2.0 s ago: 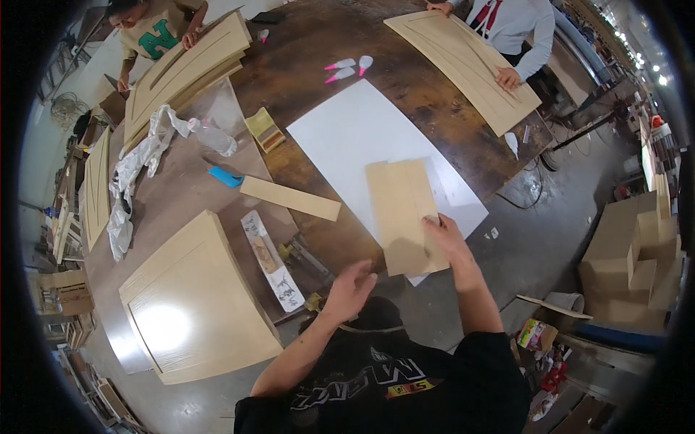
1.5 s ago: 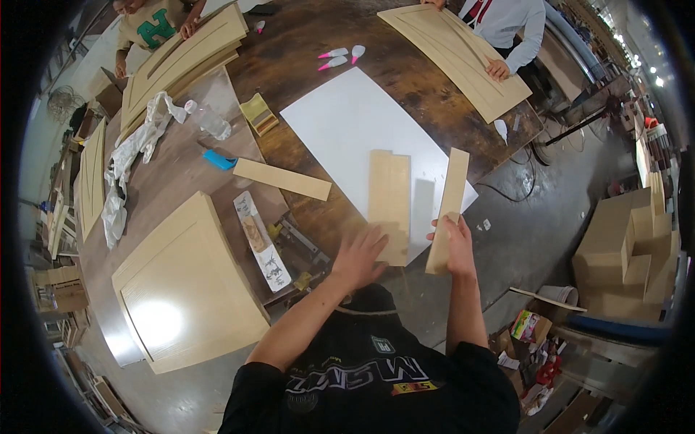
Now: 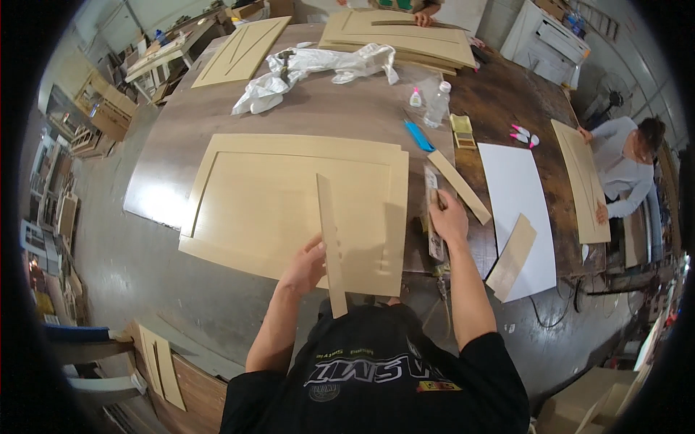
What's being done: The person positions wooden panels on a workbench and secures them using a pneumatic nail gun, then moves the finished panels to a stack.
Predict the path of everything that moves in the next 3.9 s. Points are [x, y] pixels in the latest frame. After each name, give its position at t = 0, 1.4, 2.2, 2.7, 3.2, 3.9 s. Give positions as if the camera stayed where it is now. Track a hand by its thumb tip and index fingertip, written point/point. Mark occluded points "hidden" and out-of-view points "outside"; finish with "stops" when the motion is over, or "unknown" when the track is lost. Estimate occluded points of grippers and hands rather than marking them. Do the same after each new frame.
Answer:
thin wooden strip: [330, 244] [357, 216] [357, 219] [354, 217] hidden hidden
white jig with wooden handle: [433, 212] [375, 213] [377, 211] [371, 207] [374, 214] [374, 214]
yellow and black pneumatic nail gun: [437, 258] [437, 258] [437, 258] [437, 258] [440, 227] [397, 169]
left hand: [323, 239]/[333, 231] [363, 214]/[347, 198] [358, 223]/[359, 196] [358, 210]/[364, 175] [375, 208]/[368, 164] [366, 207]/[353, 166]
right hand: [431, 205]/[441, 189] [376, 209]/[379, 196] [377, 213]/[380, 198] [374, 209]/[377, 195] [426, 226]/[444, 203] [381, 155]/[383, 150]

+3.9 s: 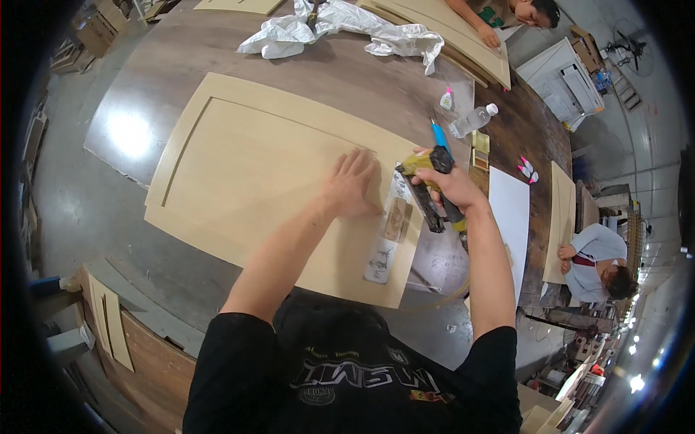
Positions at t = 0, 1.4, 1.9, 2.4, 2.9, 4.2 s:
yellow and black pneumatic nail gun: [429, 184] [422, 181] [409, 282] [388, 282] [386, 284] [423, 282]
left hand: [376, 208]/[371, 158] [376, 205]/[371, 155] [348, 266]/[353, 225] [345, 269]/[354, 229] [345, 268]/[354, 227] [345, 260]/[353, 227]
right hand: [422, 168]/[419, 158] [406, 161]/[405, 168] [402, 289]/[401, 250] [379, 289]/[377, 255] [377, 287]/[376, 253] [420, 229]/[437, 209]

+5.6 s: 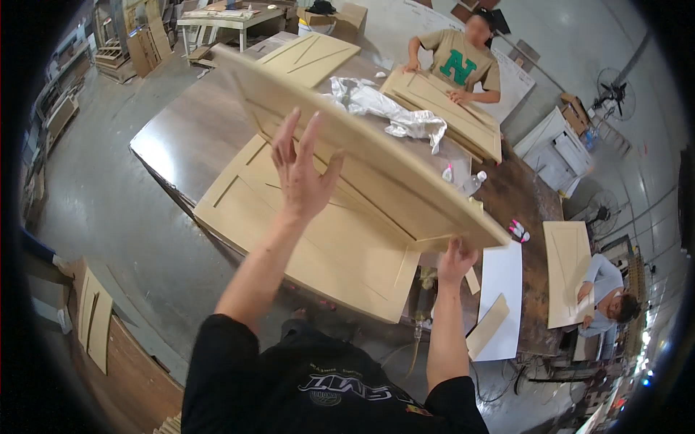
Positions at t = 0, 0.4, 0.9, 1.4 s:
framed wooden door panel: [358, 157] [374, 178] [277, 276] [194, 416]
left hand: [343, 152]/[317, 114] [300, 198]/[320, 202] [253, 376]/[271, 369] outside
right hand: [455, 237]/[460, 228] [456, 217]/[464, 212] [423, 241]/[411, 242] [179, 362]/[180, 353]

